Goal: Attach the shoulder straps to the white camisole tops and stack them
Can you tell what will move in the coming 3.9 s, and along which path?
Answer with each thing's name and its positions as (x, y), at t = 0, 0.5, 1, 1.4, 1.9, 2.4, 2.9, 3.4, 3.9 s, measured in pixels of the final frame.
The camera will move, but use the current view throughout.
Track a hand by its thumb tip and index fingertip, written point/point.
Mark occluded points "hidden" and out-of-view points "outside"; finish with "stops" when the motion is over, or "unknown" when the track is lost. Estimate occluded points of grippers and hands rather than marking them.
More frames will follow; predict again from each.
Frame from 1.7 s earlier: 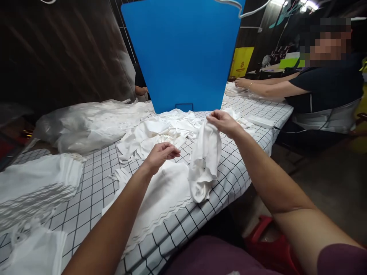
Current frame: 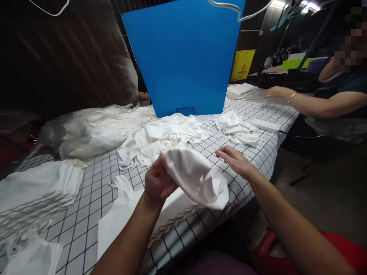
white camisole top: (196, 177) (196, 170) (205, 172) (210, 179) (218, 177) (224, 179) (232, 162) (201, 173) (169, 218)
left hand: (164, 151)/(176, 154) (182, 145)/(193, 142) (195, 158)/(195, 162) (203, 149)/(204, 155) (221, 163)/(213, 165) (228, 164)/(223, 160) (216, 183)/(214, 184) (152, 184)/(157, 177) (133, 218)/(129, 215)
right hand: (217, 150)/(218, 155) (203, 159)/(202, 165) (236, 127)/(238, 130) (207, 161)/(211, 165) (212, 158)/(210, 155) (213, 155)/(215, 159) (249, 115)/(250, 123) (253, 126)/(256, 132) (201, 176)/(205, 170)

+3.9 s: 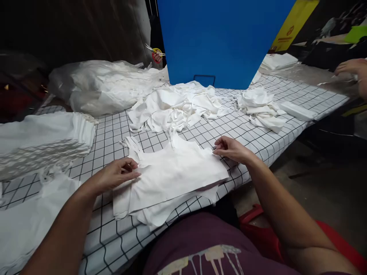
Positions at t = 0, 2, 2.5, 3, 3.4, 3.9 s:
white camisole top: (177, 180) (143, 159) (168, 175) (173, 178) stops
right hand: (213, 150)/(217, 145) (237, 161)/(232, 158) (209, 144)/(208, 141) (213, 143)/(215, 145) (209, 141)/(212, 141) (207, 137)/(210, 136)

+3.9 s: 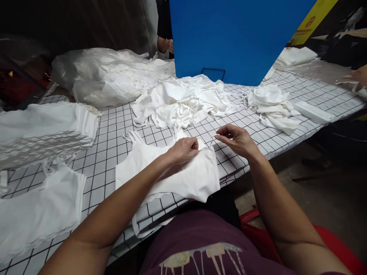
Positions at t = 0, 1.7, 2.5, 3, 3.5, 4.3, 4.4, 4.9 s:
white camisole top: (178, 176) (174, 173) (140, 122) (155, 104) (130, 41) (168, 163) (169, 164) (172, 165)
left hand: (197, 151)/(196, 152) (140, 146)/(137, 149) unknown

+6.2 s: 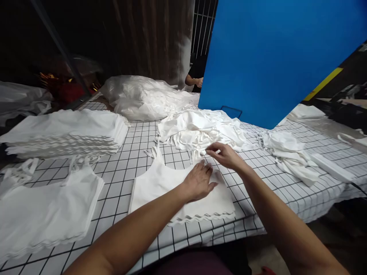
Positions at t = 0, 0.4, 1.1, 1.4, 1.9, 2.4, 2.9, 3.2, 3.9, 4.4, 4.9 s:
left hand: (218, 183)/(213, 167) (218, 183)/(213, 168) (217, 183)/(213, 170) (217, 183)/(212, 171) (218, 182)/(213, 170) (217, 183)/(215, 163) (197, 152)/(195, 146) (196, 161)/(194, 162) (201, 178)/(198, 179) stops
right hand: (206, 151)/(206, 153) (191, 135)/(191, 135) (226, 160)/(222, 165) (207, 164)/(211, 165) (236, 184)/(234, 190) (256, 194)/(252, 201) (204, 160)/(201, 162) (204, 164)/(204, 167) (205, 173)/(206, 172) (202, 174)/(205, 172) (203, 159)/(200, 153)

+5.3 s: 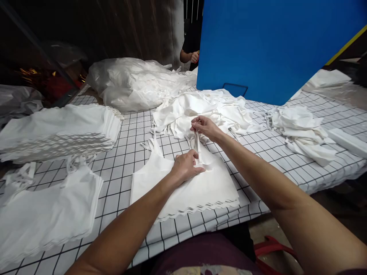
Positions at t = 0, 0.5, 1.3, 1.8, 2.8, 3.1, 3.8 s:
white camisole top: (186, 186) (181, 189) (182, 189) (180, 189) (177, 189) (172, 193) (176, 192)
left hand: (205, 170)/(198, 160) (203, 170)/(199, 160) (176, 182)/(176, 166) (177, 184)/(176, 166) (175, 181)/(174, 161) (176, 182)/(172, 157) (160, 166)/(154, 144)
right hand: (191, 124)/(192, 124) (196, 160)/(197, 156) (184, 143)/(182, 142) unknown

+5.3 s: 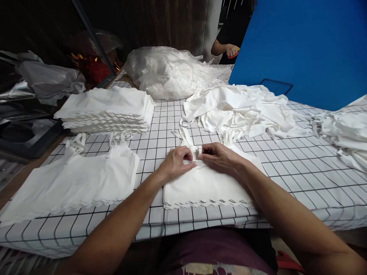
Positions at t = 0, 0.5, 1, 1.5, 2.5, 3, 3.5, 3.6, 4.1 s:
white camisole top: (211, 180) (211, 181) (211, 180) (216, 175) (223, 176) (192, 160) (51, 138) (66, 184) (68, 178)
stack of white camisole tops: (211, 185) (211, 185) (211, 185) (211, 185) (228, 189) (194, 175) (62, 144) (68, 193) (70, 186)
left hand: (196, 164)/(192, 163) (196, 163)/(193, 166) (195, 162)/(189, 166) (174, 159)/(169, 158) (186, 188)/(177, 182) (96, 174)/(104, 169) outside outside (5, 186)/(2, 183)
right hand: (199, 157)/(208, 160) (198, 158)/(209, 160) (193, 160)/(199, 162) (242, 153)/(247, 154) (261, 188)/(264, 191) unknown

